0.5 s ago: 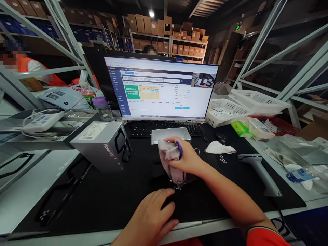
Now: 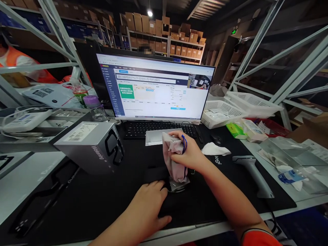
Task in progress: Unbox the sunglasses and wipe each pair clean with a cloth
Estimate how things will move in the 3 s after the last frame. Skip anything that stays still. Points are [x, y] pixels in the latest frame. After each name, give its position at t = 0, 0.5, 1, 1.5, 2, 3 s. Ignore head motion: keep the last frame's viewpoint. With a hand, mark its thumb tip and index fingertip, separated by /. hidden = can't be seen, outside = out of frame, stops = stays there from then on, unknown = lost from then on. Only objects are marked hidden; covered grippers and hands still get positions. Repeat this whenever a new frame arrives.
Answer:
grey cloth pouch with blue drawstring: [175, 157] [174, 153] [160, 164] [159, 170] [151, 189] [160, 184]
black glasses case: [167, 186] [167, 184] [163, 191] [158, 191] [162, 204] [164, 197]
left hand: [166, 218]/[167, 197] [153, 199]/[159, 184] [154, 209]/[164, 208] [148, 211]/[158, 204] [140, 206]/[143, 199] [151, 206]/[147, 191]
right hand: [173, 153]/[168, 137] [174, 152]/[169, 133] [163, 172]/[154, 154] [164, 175]/[154, 160] [160, 198]/[147, 182] [179, 188]/[162, 178]

